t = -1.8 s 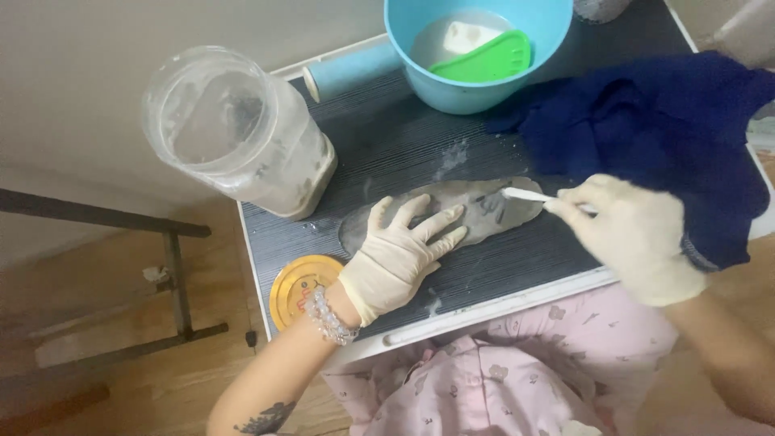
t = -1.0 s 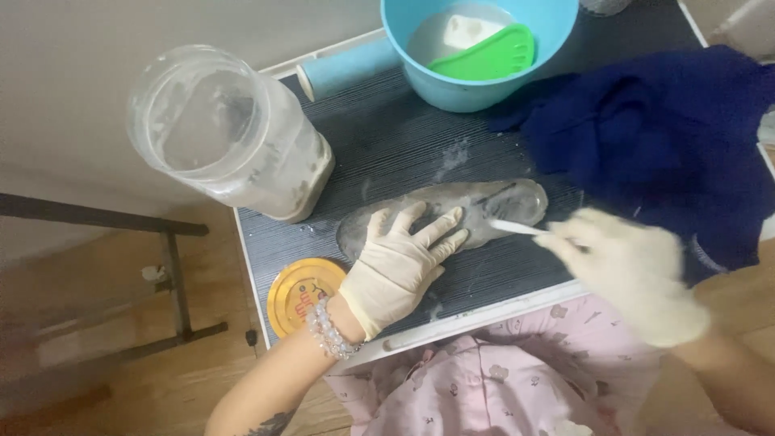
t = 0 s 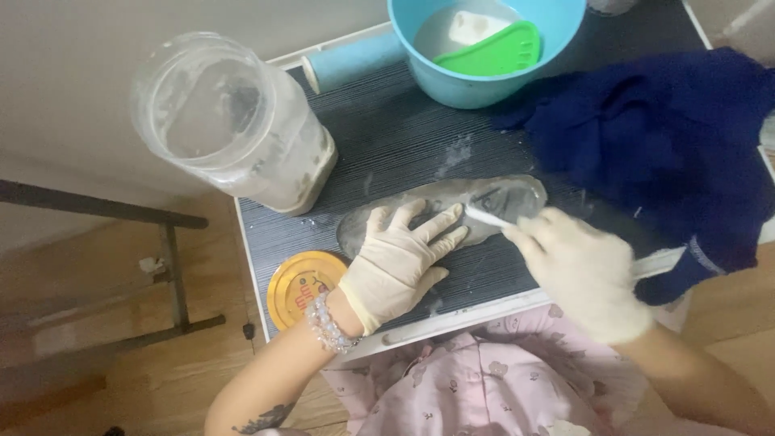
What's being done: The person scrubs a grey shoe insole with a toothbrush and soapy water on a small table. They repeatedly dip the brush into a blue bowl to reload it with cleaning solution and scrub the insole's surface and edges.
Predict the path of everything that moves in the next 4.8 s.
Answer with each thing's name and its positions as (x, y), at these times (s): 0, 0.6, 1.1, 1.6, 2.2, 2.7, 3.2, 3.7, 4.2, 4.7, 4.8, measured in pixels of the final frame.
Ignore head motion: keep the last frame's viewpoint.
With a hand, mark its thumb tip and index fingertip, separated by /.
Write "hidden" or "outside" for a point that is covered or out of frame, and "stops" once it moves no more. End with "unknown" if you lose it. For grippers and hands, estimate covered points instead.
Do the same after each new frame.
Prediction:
white toothbrush: (506, 225) (523, 215) (553, 210) (514, 220) (551, 196) (519, 238) (554, 200) (521, 234) (544, 205) (539, 227) (554, 199)
right hand: (519, 233)/(524, 223) (534, 215)/(550, 223) (571, 215)/(578, 212) (526, 221)/(538, 225) (567, 196)/(573, 195) (533, 246)/(538, 237) (567, 206)/(580, 208) (535, 239)/(546, 238) (553, 211)/(569, 221) (557, 232)/(566, 229) (569, 203)/(577, 201)

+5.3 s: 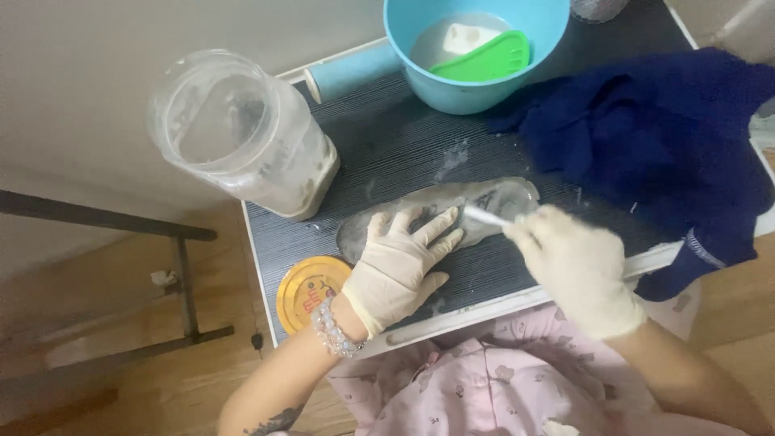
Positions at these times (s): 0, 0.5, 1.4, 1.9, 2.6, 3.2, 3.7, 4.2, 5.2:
white toothbrush: (505, 224) (528, 196) (521, 234) (544, 202) (542, 202) (539, 210) (517, 236) (530, 239) (506, 240)
right hand: (516, 229)/(526, 229) (539, 202)/(553, 207) (531, 240)/(542, 241) (559, 205)/(578, 215) (554, 205)/(578, 218) (544, 213)/(584, 228) (525, 244)/(551, 250) (545, 246)/(563, 245) (522, 249)/(529, 243)

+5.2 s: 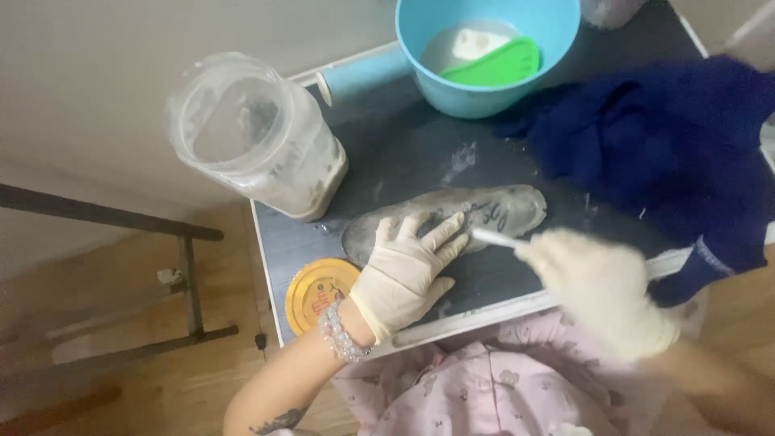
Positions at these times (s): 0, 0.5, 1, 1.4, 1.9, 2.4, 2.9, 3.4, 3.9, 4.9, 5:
white toothbrush: (515, 243) (511, 242) (529, 236) (534, 248) (549, 242) (537, 226) (508, 241) (498, 228) (473, 205) (491, 210) (483, 249)
grey shoe insole: (443, 222) (443, 222) (443, 222) (443, 222) (443, 222) (443, 222) (450, 219) (449, 232) (434, 234) (456, 231) (457, 236)
left hand: (445, 283)/(466, 234) (443, 284)/(463, 235) (443, 282)/(462, 235) (443, 283)/(461, 234) (445, 283)/(464, 235) (445, 281)/(462, 234) (441, 269)/(446, 230) (434, 274)/(431, 202) (425, 282)/(415, 208) (434, 279)/(432, 197) (436, 279)/(432, 196)
right hand: (531, 253)/(538, 247) (526, 249)/(539, 247) (543, 245)/(565, 247) (556, 241)/(573, 245) (572, 243)/(586, 244) (552, 234)/(572, 238) (515, 232)/(536, 227) (518, 223)/(527, 218) (494, 179)/(492, 166) (496, 219)/(508, 213) (496, 238)/(508, 229)

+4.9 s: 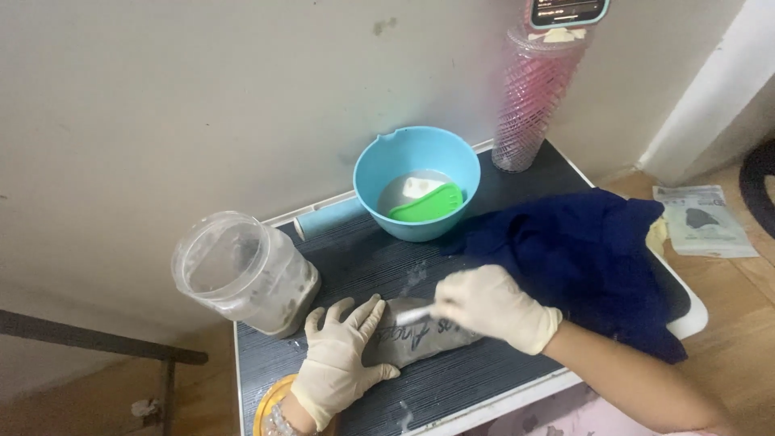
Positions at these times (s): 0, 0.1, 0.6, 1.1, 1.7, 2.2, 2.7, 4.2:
white toothbrush: (427, 311) (425, 347) (428, 340) (439, 331) (443, 337) (443, 349) (438, 354) (461, 343)
right hand: (432, 319)/(443, 313) (435, 336)/(446, 327) (442, 334)/(449, 329) (451, 331)/(461, 324) (446, 329)/(461, 320) (452, 333)/(462, 328) (449, 338)/(455, 335) (469, 331)/(478, 329)

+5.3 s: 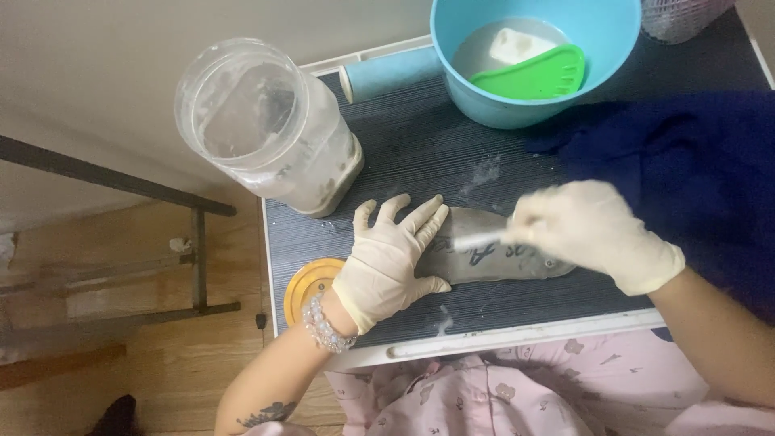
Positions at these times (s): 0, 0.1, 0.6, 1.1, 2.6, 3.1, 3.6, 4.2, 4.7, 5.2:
white toothbrush: (498, 236) (499, 257) (498, 241) (506, 215) (529, 230) (507, 214) (526, 211) (521, 224) (504, 199) (505, 226)
grey shoe insole: (466, 245) (466, 245) (466, 245) (466, 245) (466, 245) (466, 245) (466, 245) (466, 245) (467, 243) (457, 225)
left hand: (441, 292)/(444, 206) (442, 292)/(444, 206) (442, 293)/(444, 207) (441, 289)/(444, 206) (443, 282)/(450, 204) (439, 283)/(451, 205) (438, 285)/(450, 207) (439, 288)/(450, 208) (438, 287)/(449, 208) (407, 242)/(434, 184)
right hand: (510, 245)/(523, 240) (513, 246)/(518, 240) (510, 242)/(526, 239) (521, 217)/(535, 209) (541, 232)/(556, 224) (519, 221)/(540, 220) (533, 215)/(552, 214) (530, 223)/(550, 219) (520, 200)/(539, 189) (519, 231)/(540, 217)

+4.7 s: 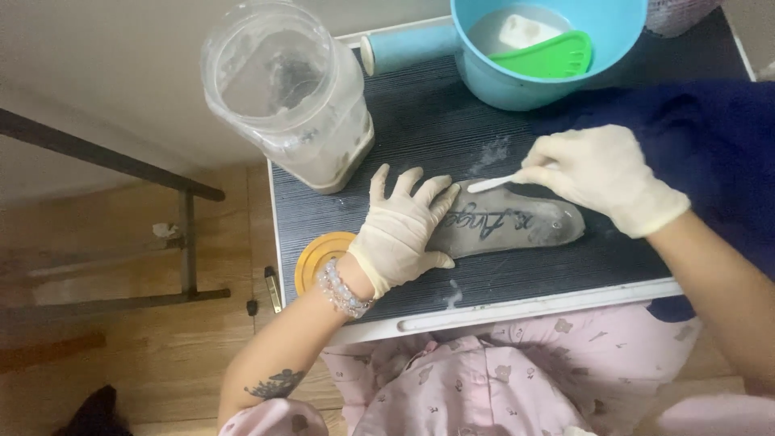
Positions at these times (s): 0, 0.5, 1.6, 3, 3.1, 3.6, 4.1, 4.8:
white toothbrush: (510, 179) (510, 205) (553, 229) (506, 214) (501, 193) (505, 190) (526, 172) (558, 187)
grey shoe insole: (476, 219) (468, 200) (493, 222) (484, 213) stops
left hand: (443, 264)/(458, 185) (415, 219)/(446, 159) (448, 210)/(476, 173) (429, 257)/(439, 193) (430, 258)/(439, 192) (431, 256)/(441, 191) (431, 256)/(437, 191) (430, 255)/(446, 190)
right hand: (526, 179)/(544, 170) (525, 209)/(544, 197) (569, 247)/(568, 226) (528, 211)/(537, 207) (521, 185)/(540, 191) (522, 181)/(545, 192) (527, 181)/(557, 197) (574, 198)/(591, 220)

